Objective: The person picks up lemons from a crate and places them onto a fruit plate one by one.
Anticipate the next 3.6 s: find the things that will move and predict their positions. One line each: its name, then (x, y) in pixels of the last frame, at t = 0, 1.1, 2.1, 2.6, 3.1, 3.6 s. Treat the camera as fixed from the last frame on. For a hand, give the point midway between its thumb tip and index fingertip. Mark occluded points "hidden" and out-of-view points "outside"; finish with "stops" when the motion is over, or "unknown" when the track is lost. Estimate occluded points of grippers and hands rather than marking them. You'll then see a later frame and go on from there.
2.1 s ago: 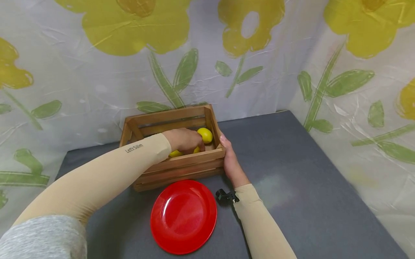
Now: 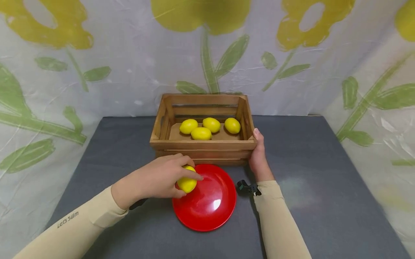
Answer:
yellow lemon: (187, 181) (189, 186) (192, 185) (199, 183) stops
left hand: (190, 188) (191, 193) (194, 193) (197, 184) (210, 153) (218, 124)

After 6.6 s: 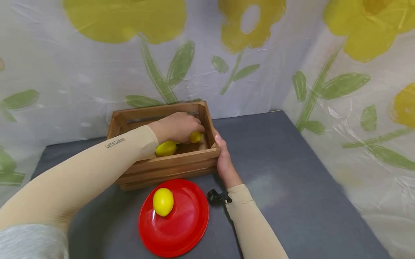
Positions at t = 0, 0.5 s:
yellow lemon: (195, 136) (178, 134)
left hand: (193, 137) (178, 135)

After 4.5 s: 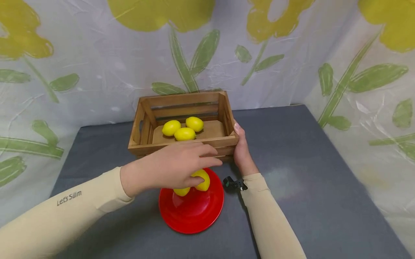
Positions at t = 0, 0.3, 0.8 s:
left hand: (207, 174) (204, 146) (196, 122)

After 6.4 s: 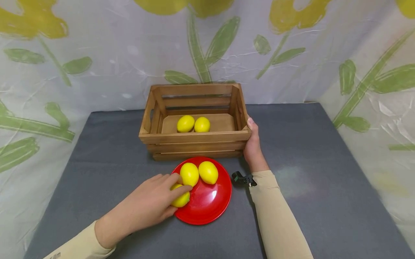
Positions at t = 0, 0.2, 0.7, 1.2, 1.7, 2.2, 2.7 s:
left hand: (181, 198) (183, 200) (183, 201) (184, 202) (185, 194) (189, 149) (191, 108)

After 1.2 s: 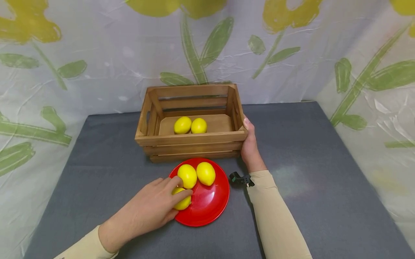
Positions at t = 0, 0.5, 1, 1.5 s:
left hand: (182, 204) (182, 196) (185, 150) (186, 109)

